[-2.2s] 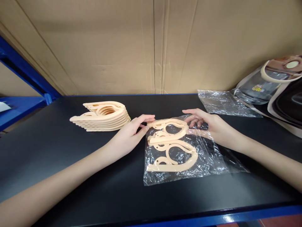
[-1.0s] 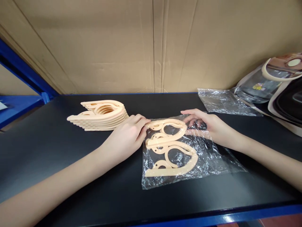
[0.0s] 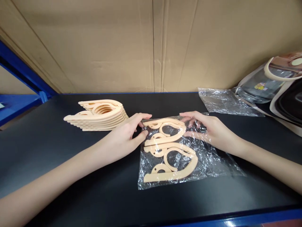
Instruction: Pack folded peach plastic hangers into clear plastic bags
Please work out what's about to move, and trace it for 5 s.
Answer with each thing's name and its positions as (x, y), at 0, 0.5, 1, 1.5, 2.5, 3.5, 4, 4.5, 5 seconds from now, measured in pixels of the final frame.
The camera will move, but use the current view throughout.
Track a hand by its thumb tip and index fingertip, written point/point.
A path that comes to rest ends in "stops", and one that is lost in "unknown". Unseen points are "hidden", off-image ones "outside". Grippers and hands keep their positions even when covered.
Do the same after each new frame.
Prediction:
folded peach plastic hanger: (96, 110) (96, 110) (96, 110) (96, 110) (96, 110) (96, 110) (116, 112) (144, 115) (195, 132)
left hand: (148, 130)/(151, 119) (153, 143)/(152, 118) (153, 144)/(153, 119) (154, 141)/(153, 118) (151, 140)/(154, 119) unknown
right hand: (184, 135)/(178, 117) (183, 136)/(178, 117) (177, 140)/(176, 112) (178, 140)/(175, 114) (180, 134)/(176, 114) (208, 115)/(195, 107) (204, 114)/(195, 108) (201, 122)/(193, 108) (192, 146)/(186, 109)

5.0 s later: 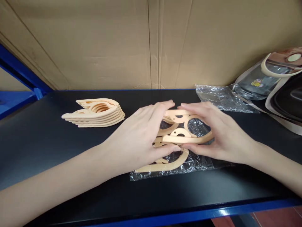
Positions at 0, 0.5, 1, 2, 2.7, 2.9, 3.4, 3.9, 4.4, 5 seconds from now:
clear plastic bag: (175, 154) (175, 143) (172, 143) stops
folded peach plastic hanger: (188, 127) (216, 124) (198, 144) (177, 149) (166, 151) (165, 152) (163, 151) (162, 151) stops
left hand: (181, 146)/(176, 108) (137, 171)/(153, 128) (143, 173)/(153, 128) unknown
right hand: (185, 141)/(178, 104) (211, 131)/(200, 106) (204, 155)/(179, 126) (197, 156)/(175, 121) (194, 152)/(172, 125) (193, 153)/(171, 124) (191, 153)/(169, 118) (190, 152)/(170, 117) (190, 155)/(169, 121) (190, 133)/(177, 122)

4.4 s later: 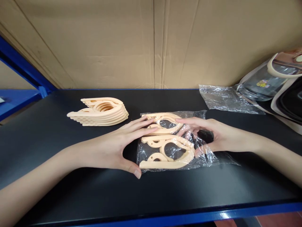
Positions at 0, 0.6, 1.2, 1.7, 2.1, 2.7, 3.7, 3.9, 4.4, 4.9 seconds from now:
folded peach plastic hanger: (98, 107) (98, 107) (101, 107) (114, 97) (189, 134) (210, 99) (195, 127) (186, 130) (178, 132) (172, 131)
left hand: (142, 177)/(161, 130) (134, 146)/(145, 107) (91, 113)/(93, 97) (115, 113)/(108, 89) (189, 152)/(181, 121) (163, 137)/(161, 110) (161, 147)/(168, 123) (161, 146)/(172, 127) (160, 147)/(170, 125) (160, 145)/(167, 119)
right hand: (195, 156)/(174, 121) (196, 133)/(182, 122) (208, 118)/(198, 117) (218, 114)/(208, 109) (189, 149)/(181, 117) (206, 111)/(203, 87) (199, 143)/(188, 114) (194, 149)/(185, 103) (199, 142)/(185, 105) (196, 132)/(184, 106)

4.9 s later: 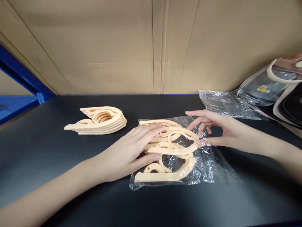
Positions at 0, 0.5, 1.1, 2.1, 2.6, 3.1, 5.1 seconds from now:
clear plastic bag: (177, 153) (177, 153) (177, 153) (184, 149) (174, 154) (174, 154) (166, 104)
clear plastic bag: (227, 105) (227, 105) (227, 105) (227, 105) (227, 105) (227, 105) (222, 149)
folded peach plastic hanger: (159, 125) (159, 125) (159, 125) (163, 126) (168, 126) (167, 126) (158, 97)
folded peach plastic hanger: (172, 141) (171, 141) (165, 141) (166, 140) (171, 141) (169, 141) (158, 101)
left hand: (160, 157)/(167, 128) (160, 157)/(163, 126) (161, 155)/(167, 125) (197, 200)/(203, 167) (200, 206)/(203, 180) (194, 187)/(198, 182) (188, 130)/(189, 114)
right hand: (199, 142)/(184, 114) (197, 144)/(185, 120) (190, 143)/(184, 122) (201, 123)/(194, 109) (201, 119)/(190, 103) (195, 147)/(182, 121) (208, 183)/(195, 168)

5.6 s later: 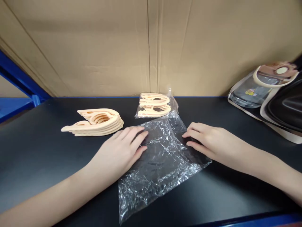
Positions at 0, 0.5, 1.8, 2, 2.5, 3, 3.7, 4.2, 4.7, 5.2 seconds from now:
clear plastic bag: (160, 161) (165, 163) (173, 160) (173, 164) (170, 164) (165, 158) (167, 159) stops
folded peach plastic hanger: (93, 120) (93, 120) (93, 120) (93, 120) (93, 120) (93, 120) (93, 120) (97, 119) (97, 120) (154, 145)
left hand: (148, 148)/(148, 135) (145, 155)/(149, 135) (137, 179)/(141, 130) (134, 182)/(141, 129) (135, 169)/(141, 125) (143, 159)/(142, 122) (107, 114)/(105, 83) (94, 124)/(95, 105) (95, 125)/(96, 109) (147, 159)/(147, 126)
right hand: (189, 144)/(185, 143) (187, 142)/(184, 143) (181, 151)/(171, 148) (182, 167)/(164, 148) (183, 194)/(163, 144) (186, 174)/(169, 140) unknown

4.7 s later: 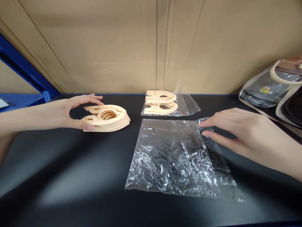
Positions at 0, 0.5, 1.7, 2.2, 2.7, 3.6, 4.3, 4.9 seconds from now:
folded peach plastic hanger: (104, 115) (163, 143) (208, 137) (201, 137) (182, 137) (167, 133) (166, 133) (162, 134)
left hand: (102, 121)/(103, 105) (155, 157)/(156, 123) (162, 152)/(162, 125) unknown
right hand: (208, 135)/(201, 129) (192, 173)/(184, 135) (209, 149)/(195, 121) (211, 148)/(197, 122) (199, 145)/(187, 117) (188, 135)/(184, 123) (189, 137)/(184, 123) (188, 142)/(180, 123)

